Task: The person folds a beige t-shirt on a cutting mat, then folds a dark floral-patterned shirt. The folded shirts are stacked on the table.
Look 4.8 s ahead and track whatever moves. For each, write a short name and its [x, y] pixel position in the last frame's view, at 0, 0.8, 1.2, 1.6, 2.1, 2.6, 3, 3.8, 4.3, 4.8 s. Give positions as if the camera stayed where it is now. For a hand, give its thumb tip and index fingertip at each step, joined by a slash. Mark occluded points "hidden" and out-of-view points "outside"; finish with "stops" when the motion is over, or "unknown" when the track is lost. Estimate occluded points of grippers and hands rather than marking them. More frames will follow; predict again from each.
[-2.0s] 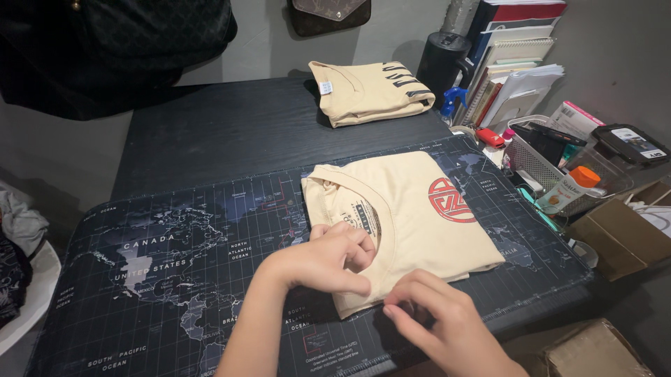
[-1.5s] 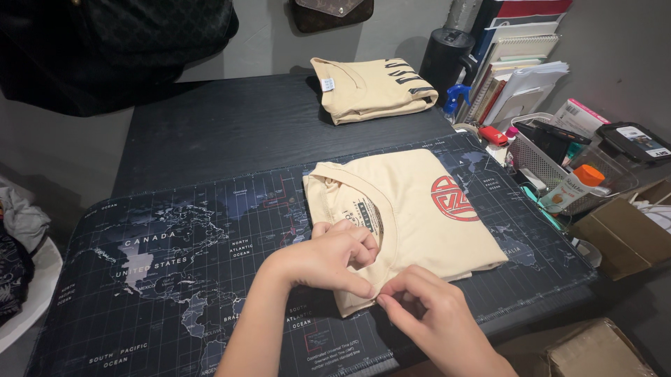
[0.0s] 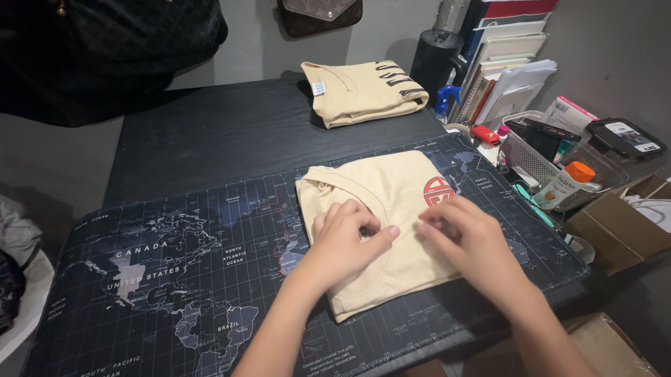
left hand: [395, 236]/[376, 237] [402, 214]/[378, 189] [403, 214]/[382, 193] [406, 213]/[382, 192] [402, 214]/[383, 191] [406, 212]/[383, 193] [405, 212]/[381, 194] [403, 212]/[385, 198] stops
right hand: [423, 233]/[424, 222] [416, 221]/[418, 215] [414, 221]/[417, 214] [415, 221]/[416, 214] [415, 221]/[417, 213] [415, 222]/[418, 215] [414, 222]/[417, 217] [412, 220]/[421, 219] [432, 212]/[432, 214] [415, 220]/[416, 211]

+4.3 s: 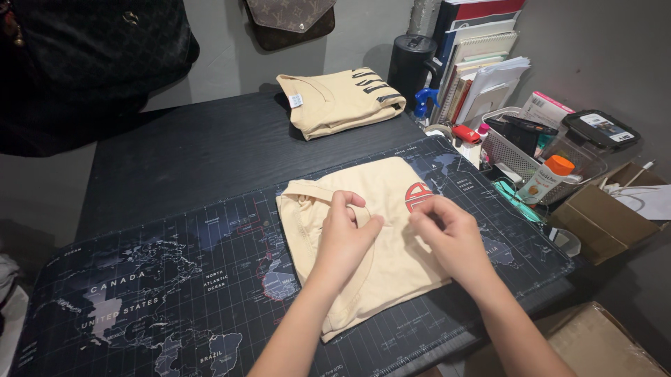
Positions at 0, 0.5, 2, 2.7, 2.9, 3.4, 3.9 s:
right hand: [411, 219]/[411, 221] [394, 228]/[394, 219] stops

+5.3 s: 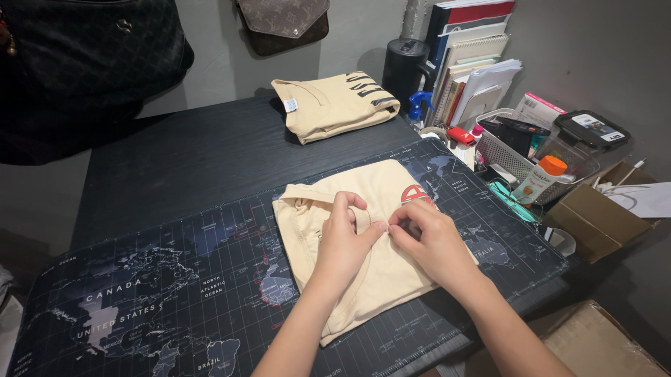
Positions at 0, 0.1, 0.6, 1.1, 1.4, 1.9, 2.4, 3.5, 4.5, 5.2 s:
left hand: [384, 224]/[362, 209] [384, 224]/[362, 209] [386, 224]/[387, 219] [384, 223]/[381, 226] [384, 222]/[381, 226] [385, 224]/[382, 225] [386, 226]/[382, 226] [383, 229]/[387, 217] stops
right hand: [390, 232]/[394, 223] [391, 232]/[394, 224] [390, 230]/[394, 223] [392, 230]/[393, 223] [391, 230]/[394, 225] [392, 230]/[394, 226] [392, 231]/[394, 226] [398, 230]/[403, 224] [397, 233]/[403, 227] [418, 226]/[421, 226]

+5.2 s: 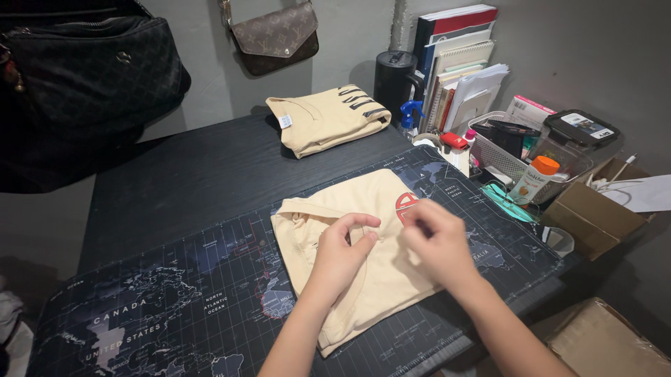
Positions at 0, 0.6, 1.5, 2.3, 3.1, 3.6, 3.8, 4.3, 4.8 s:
left hand: [376, 237]/[379, 226] [373, 246]/[362, 206] [288, 214]/[289, 208] [284, 217]/[278, 204] [283, 218]/[278, 206] [282, 214]/[276, 204] [281, 216]/[273, 205] [279, 215]/[272, 205] [255, 211]/[257, 202]
right hand: [410, 228]/[412, 229] [407, 309]/[402, 280] [416, 236]/[415, 206] [385, 181]/[385, 174] [422, 147]/[423, 153] [331, 230]/[333, 235] [327, 375]/[321, 367] [381, 190]/[384, 167] [412, 228]/[412, 201]

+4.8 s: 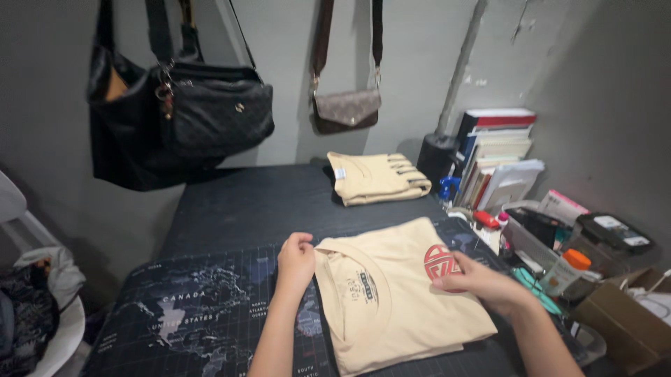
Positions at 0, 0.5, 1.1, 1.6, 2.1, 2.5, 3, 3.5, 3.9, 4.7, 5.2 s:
beige t-shirt with red round logo: [396, 293] [436, 181] [383, 172] [375, 170] stops
dark floral-patterned shirt: [25, 319] [25, 319] [25, 319] [25, 319] [25, 319] [25, 319] [25, 319] [25, 319] [25, 319] [25, 319] outside
left hand: [303, 244]/[306, 237] [308, 245]/[304, 239] [318, 250]/[313, 243] [318, 255]/[314, 248] [289, 241]/[278, 226] [285, 241]/[276, 234] [281, 252]/[257, 259] [215, 258]/[198, 277] [170, 264]/[181, 279] outside [43, 370]/[24, 361]
right hand: [436, 283]/[438, 263] [444, 148]/[441, 124] [404, 167]/[416, 156] [354, 173]/[365, 147] [289, 223]/[299, 197] [295, 237]/[307, 232] [337, 224]/[355, 234] [345, 224]/[357, 235] [344, 211]/[347, 224] [62, 369]/[58, 335] [80, 362]/[90, 330]

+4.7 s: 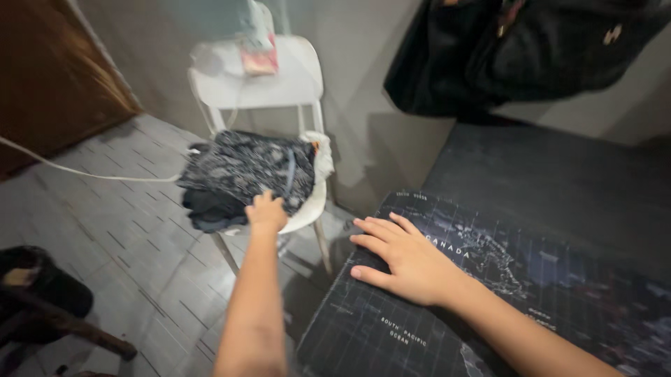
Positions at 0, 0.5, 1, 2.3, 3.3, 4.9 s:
dark floral-patterned shirt: [250, 170] [257, 178] [254, 167] outside outside [665, 195]
left hand: [284, 214]/[281, 201] [295, 225]/[288, 212] [268, 133]/[259, 129] unknown
right hand: [355, 276]/[354, 239] [367, 279]/[372, 247] [369, 278]/[371, 245] outside unknown

